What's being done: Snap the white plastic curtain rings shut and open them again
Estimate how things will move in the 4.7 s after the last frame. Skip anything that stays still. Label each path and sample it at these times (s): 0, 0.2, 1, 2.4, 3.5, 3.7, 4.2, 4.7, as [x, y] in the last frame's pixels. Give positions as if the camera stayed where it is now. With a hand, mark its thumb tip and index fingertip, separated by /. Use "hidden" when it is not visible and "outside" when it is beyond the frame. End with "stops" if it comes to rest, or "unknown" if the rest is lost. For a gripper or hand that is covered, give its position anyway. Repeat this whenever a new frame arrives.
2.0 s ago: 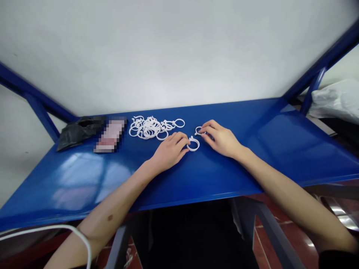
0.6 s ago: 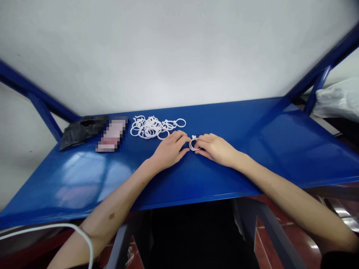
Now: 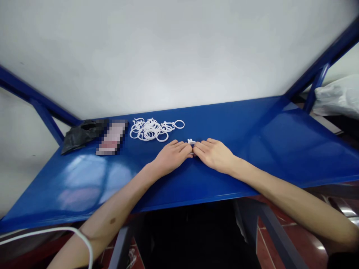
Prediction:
pile of white curtain rings: [150, 130] [150, 130] [150, 130] [156, 128] [160, 129] [159, 129] [162, 129] [164, 129]
left hand: [194, 154]/[188, 154] [194, 154]/[187, 156] [187, 145]/[188, 148] [165, 124]/[157, 114] [158, 119]/[156, 115] [152, 119]/[154, 115] [169, 136]/[165, 120] [167, 133]/[163, 121]
right hand: [195, 150]/[196, 153] [195, 151]/[196, 153] [198, 145]/[197, 150] [165, 138]/[166, 120] [167, 131]/[170, 118] [165, 129]/[169, 116] [179, 127]/[179, 116] [191, 132]/[190, 123]

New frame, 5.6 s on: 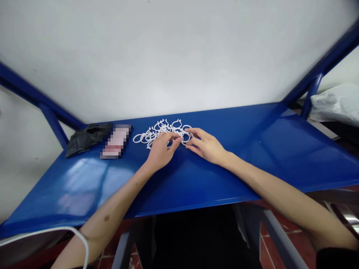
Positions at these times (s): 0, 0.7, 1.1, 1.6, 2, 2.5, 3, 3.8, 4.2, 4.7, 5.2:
white plastic curtain ring: [178, 140] [184, 145] [185, 144] [206, 132] stops
white plastic curtain ring: hidden hidden hidden hidden hidden hidden hidden [183, 138] [183, 140] [185, 148] [201, 133]
left hand: [179, 138]/[179, 139] [181, 144]/[181, 147] [183, 144]/[184, 146] [179, 143]/[180, 139] [179, 142]/[180, 139] [179, 142]/[179, 139] [175, 143]/[185, 135] [181, 138]/[182, 138] [183, 140]/[181, 136] [185, 142]/[184, 145] [180, 141]/[182, 136]
right hand: [187, 146]/[188, 147] [189, 146]/[188, 146] [189, 145]/[187, 145] [202, 131]/[200, 127] [188, 146]/[189, 146] [187, 146]/[188, 146] [187, 148]/[187, 148] [187, 148]/[184, 141] [189, 144]/[185, 137] [189, 149]/[185, 148] [201, 128]/[199, 128]

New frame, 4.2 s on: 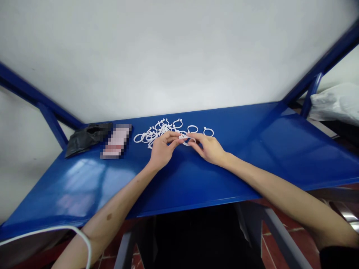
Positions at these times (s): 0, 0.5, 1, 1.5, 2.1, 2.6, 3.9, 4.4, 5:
white plastic curtain ring: [184, 139] [186, 147] [202, 133] [203, 131] hidden hidden hidden hidden hidden
white plastic curtain ring: [192, 129] [192, 129] [192, 129] [192, 129] [192, 129] [197, 128] [186, 147] [191, 139] [213, 126]
left hand: [185, 139]/[182, 136] [186, 142]/[185, 144] [181, 141]/[183, 135] [179, 144]/[182, 136] [179, 142]/[181, 136] [181, 141]/[185, 135] [185, 145]/[186, 148] [186, 143]/[188, 138] [183, 145]/[184, 144]
right hand: [190, 143]/[186, 136] [191, 149]/[186, 147] [202, 127]/[200, 127] [195, 139]/[193, 134] [201, 132]/[195, 128] [198, 132]/[196, 132] [191, 146]/[188, 148] [191, 141]/[189, 140] [213, 125]/[214, 127]

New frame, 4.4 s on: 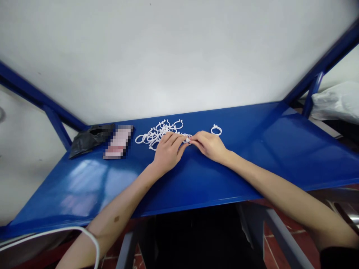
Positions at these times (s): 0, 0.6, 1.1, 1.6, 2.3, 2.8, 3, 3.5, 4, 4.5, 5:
white plastic curtain ring: [191, 140] [214, 127] stops
white plastic curtain ring: hidden hidden [186, 137] [187, 140] [187, 144] [187, 147] [188, 148] [209, 124] [208, 129] stops
left hand: [187, 144]/[188, 139] [184, 145]/[185, 145] [185, 142]/[186, 142] [189, 148]/[193, 149] [182, 142]/[189, 138] [183, 145]/[191, 141] [183, 145]/[192, 143] [188, 147]/[189, 139] [188, 147]/[190, 148] [188, 147]/[192, 146] [184, 143]/[185, 145]
right hand: [191, 142]/[190, 141] [213, 126]/[214, 127] [193, 142]/[190, 134] [194, 137]/[194, 133] [191, 145]/[190, 145] [193, 147]/[189, 151] [195, 148]/[188, 152] [207, 125]/[205, 125] [207, 129]/[205, 129] [194, 138]/[193, 135] [192, 145]/[190, 145]

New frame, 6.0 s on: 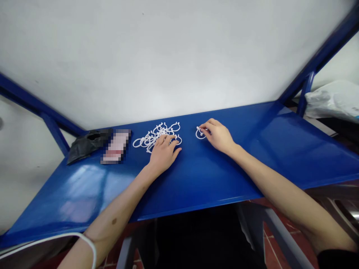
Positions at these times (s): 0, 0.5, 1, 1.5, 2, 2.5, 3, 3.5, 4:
white plastic curtain ring: [177, 140] [176, 137] [182, 139] [184, 142] [183, 148] [190, 142] [209, 129] [206, 132] [206, 132]
white plastic curtain ring: hidden hidden hidden hidden hidden hidden [172, 142] [171, 143] [181, 142]
left hand: [180, 147]/[180, 142] [177, 141]/[179, 142] [183, 147]/[185, 147] [184, 148]/[184, 141] [181, 146]/[182, 149] [183, 146]/[183, 142] [172, 143]/[173, 141] [169, 140]/[171, 140] [183, 148]/[183, 148]
right hand: [202, 129]/[199, 129] [205, 129]/[204, 129] [189, 141]/[187, 138] [188, 143]/[187, 140] [189, 147]/[185, 149] [193, 139]/[189, 141] [210, 126]/[208, 127] [203, 128]/[201, 129] [186, 144]/[185, 143]

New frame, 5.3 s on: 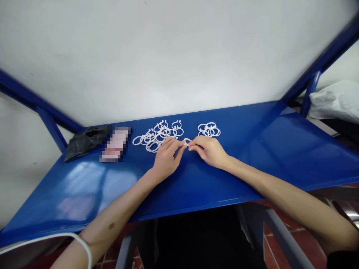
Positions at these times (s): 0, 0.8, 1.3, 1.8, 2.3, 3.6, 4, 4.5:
white plastic curtain ring: [187, 143] [215, 132] hidden hidden hidden hidden hidden hidden
white plastic curtain ring: hidden hidden [174, 142] [188, 146] [192, 147] [188, 151] [189, 150] [204, 139]
left hand: [185, 146]/[186, 147] [176, 144]/[175, 143] [178, 140]/[176, 142] [190, 150]/[187, 150] [185, 150]/[183, 151] [185, 149]/[185, 155] [188, 150]/[187, 150] [179, 146]/[178, 146]
right hand: [190, 146]/[188, 148] [216, 135]/[215, 135] [206, 131]/[205, 133] [190, 146]/[190, 145] [197, 142]/[191, 143] [193, 151]/[189, 154] [191, 150]/[189, 148] [210, 130]/[207, 128]

